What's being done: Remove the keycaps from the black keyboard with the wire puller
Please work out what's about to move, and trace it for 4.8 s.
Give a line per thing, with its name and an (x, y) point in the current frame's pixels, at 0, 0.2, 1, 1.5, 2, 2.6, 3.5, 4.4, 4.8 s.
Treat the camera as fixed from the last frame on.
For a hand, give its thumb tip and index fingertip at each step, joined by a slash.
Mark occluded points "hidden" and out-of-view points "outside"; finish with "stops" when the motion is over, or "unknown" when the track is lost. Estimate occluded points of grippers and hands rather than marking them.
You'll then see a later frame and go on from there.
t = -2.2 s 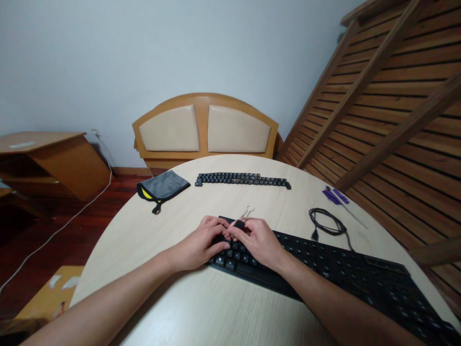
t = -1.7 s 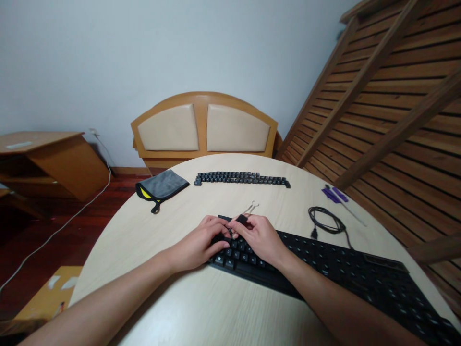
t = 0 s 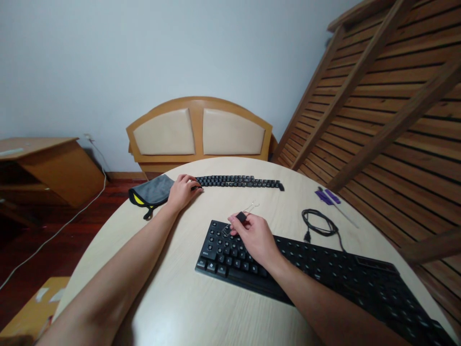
wire keycap puller with black handle: (241, 218) (241, 218) (240, 219) (236, 223) (233, 225) (232, 228) (233, 231) (239, 225) (239, 225)
left hand: (202, 189)/(201, 187) (201, 189)/(200, 187) (200, 189)/(200, 186) (222, 234)/(225, 228) (225, 257)/(224, 238) (222, 257)/(225, 243) (229, 253)/(228, 241) (231, 253)/(220, 252) (231, 253)/(222, 252)
right hand: (230, 216)/(229, 223) (230, 218)/(229, 225) (229, 218)/(229, 229) (225, 224)/(228, 236) (223, 227)/(227, 239) (223, 231)/(225, 241) (223, 234)/(225, 242) (225, 228)/(227, 239) (226, 228)/(228, 239)

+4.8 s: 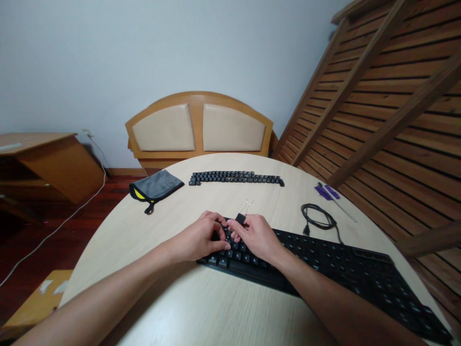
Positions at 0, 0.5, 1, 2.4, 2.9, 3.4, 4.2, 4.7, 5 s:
wire keycap puller with black handle: (240, 219) (241, 218) (238, 221) (235, 226) (238, 221) (244, 214) (249, 210) stops
black keycap: hidden hidden hidden hidden hidden (231, 228) (231, 224) (233, 228) (224, 206)
left hand: (231, 246)/(223, 245) (231, 247)/(222, 246) (227, 249)/(222, 242) (229, 250)/(226, 241) (228, 249)/(225, 241) (231, 232)/(227, 228) (231, 226)/(231, 221) (232, 235)/(237, 228) (233, 236)/(238, 230)
right hand: (227, 222)/(229, 233) (227, 220)/(229, 230) (226, 225)/(229, 238) (225, 229)/(225, 239) (227, 223)/(228, 236) (232, 214)/(233, 227) (237, 208)/(232, 214) (234, 209)/(234, 218) (234, 212)/(232, 219)

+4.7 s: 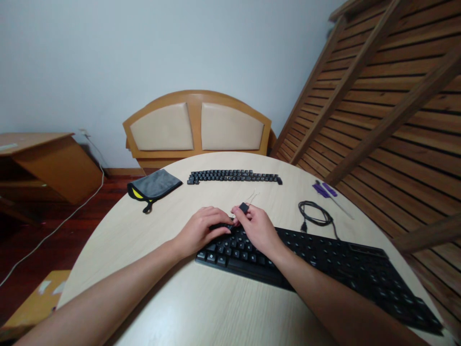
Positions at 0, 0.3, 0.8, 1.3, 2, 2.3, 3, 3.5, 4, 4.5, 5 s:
wire keycap puller with black handle: (243, 208) (244, 207) (241, 209) (241, 210) (241, 210) (240, 211) (236, 223) (235, 226) (241, 221) (241, 223) (256, 204)
black keycap: (230, 226) (221, 203) (212, 179) (201, 182) stops
left hand: (230, 232)/(235, 226) (231, 233)/(236, 228) (214, 185)/(214, 181) (204, 183)/(204, 181) (201, 183)/(202, 181) (204, 183)/(205, 178) (228, 230)/(230, 226) (227, 226)/(231, 223) (228, 228)/(230, 220) (228, 228)/(230, 220) (235, 229)/(238, 219)
right hand: (232, 207)/(232, 216) (232, 210)/(230, 217) (230, 208)/(229, 219) (231, 210)/(229, 221) (231, 210)/(229, 222) (231, 211)/(230, 224) (226, 231)/(244, 243) (225, 233)/(236, 243) (231, 226)/(239, 238) (231, 226)/(241, 240) (242, 204)/(239, 212)

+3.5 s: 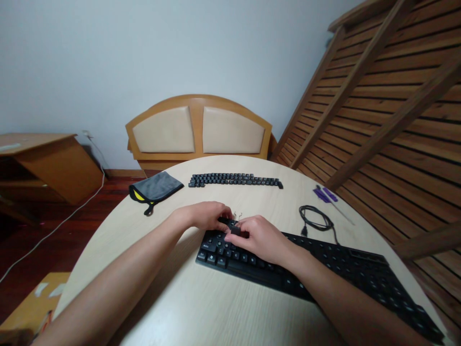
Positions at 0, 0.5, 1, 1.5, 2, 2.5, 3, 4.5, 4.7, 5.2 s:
wire keycap puller with black handle: (236, 230) (242, 225) (242, 227) (257, 208) (261, 205) (262, 205) (261, 205) (254, 209) (251, 211) (249, 224)
black keycap: hidden hidden hidden (238, 224) (243, 216) (244, 217) (247, 218) (205, 184) stops
left hand: (227, 230)/(232, 227) (229, 232)/(230, 224) (228, 231)/(230, 224) (236, 233)/(238, 223) (244, 221)/(241, 215) (244, 223)/(252, 217) (247, 223)/(252, 220) (205, 186)/(208, 183) (207, 186)/(209, 182) (244, 228)/(247, 223)
right hand: (226, 237)/(237, 247) (232, 230)/(239, 242) (232, 230)/(241, 244) (243, 208)/(240, 216) (247, 202)/(242, 211) (249, 201)/(243, 210) (247, 202)/(244, 215) (242, 208)/(240, 222) (240, 211)/(237, 217) (240, 226)/(241, 240)

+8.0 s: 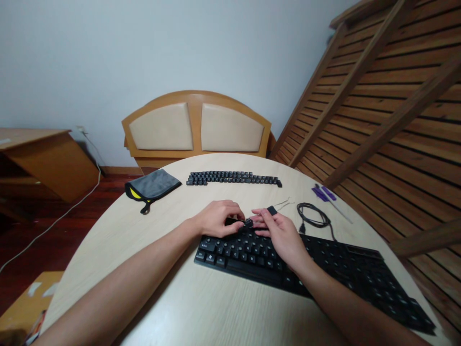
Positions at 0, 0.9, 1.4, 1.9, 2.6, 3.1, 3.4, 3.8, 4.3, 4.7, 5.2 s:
wire keycap puller with black handle: (271, 210) (269, 212) (271, 212) (270, 211) (266, 214) (265, 215) (264, 216) (264, 218) (266, 221) (264, 226) (263, 228)
black keycap: (249, 223) (252, 225) (253, 227) (254, 228) (230, 183) (211, 184) (209, 183) (208, 183) (208, 182) (210, 183) (212, 184)
left hand: (243, 225)/(245, 224) (248, 229)/(250, 223) (251, 229)/(254, 226) (251, 230)/(256, 226) (230, 186)/(230, 182) (212, 184)/(214, 182) (210, 184)/(212, 181) (209, 184)/(210, 181) (209, 184)/(210, 181) (212, 186)/(213, 180) (244, 231)/(251, 223)
right hand: (259, 207)/(251, 214) (258, 211)/(250, 219) (258, 211)/(255, 223) (257, 210)/(250, 221) (254, 213)/(251, 218) (253, 215)/(251, 221) (253, 216)/(251, 224) (253, 217)/(251, 226) (253, 222)/(250, 230) (252, 228)/(250, 237) (252, 229)/(251, 240)

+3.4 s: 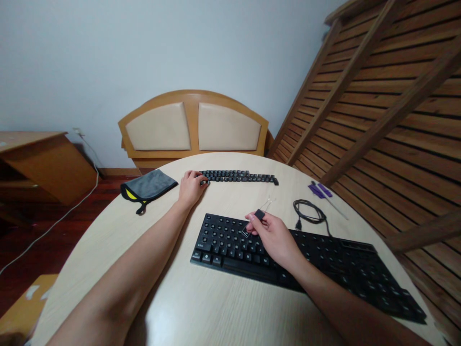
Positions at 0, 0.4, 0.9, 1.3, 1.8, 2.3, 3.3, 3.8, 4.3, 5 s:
wire keycap puller with black handle: (259, 214) (259, 216) (261, 219) (259, 224) (258, 226) (249, 236) (268, 213) (269, 212) (272, 210) (273, 209)
black keycap: hidden hidden hidden hidden hidden hidden (249, 228) (249, 224) (250, 220) (253, 209)
left hand: (207, 184)/(208, 181) (206, 183)/(207, 181) (205, 184)/(206, 181) (208, 185)/(209, 180) (240, 229)/(247, 222) (231, 235)/(240, 231) (248, 236)/(244, 229) (247, 229)/(249, 221) (249, 224)/(256, 220) (254, 212)/(259, 210)
right hand: (248, 215)/(246, 222) (248, 216)/(246, 224) (248, 220)/(245, 228) (247, 226)/(246, 236) (246, 228)/(246, 238) (240, 239)/(239, 245) (254, 212)/(250, 223) (255, 211)/(248, 219) (258, 206)/(252, 215) (259, 206)/(254, 213)

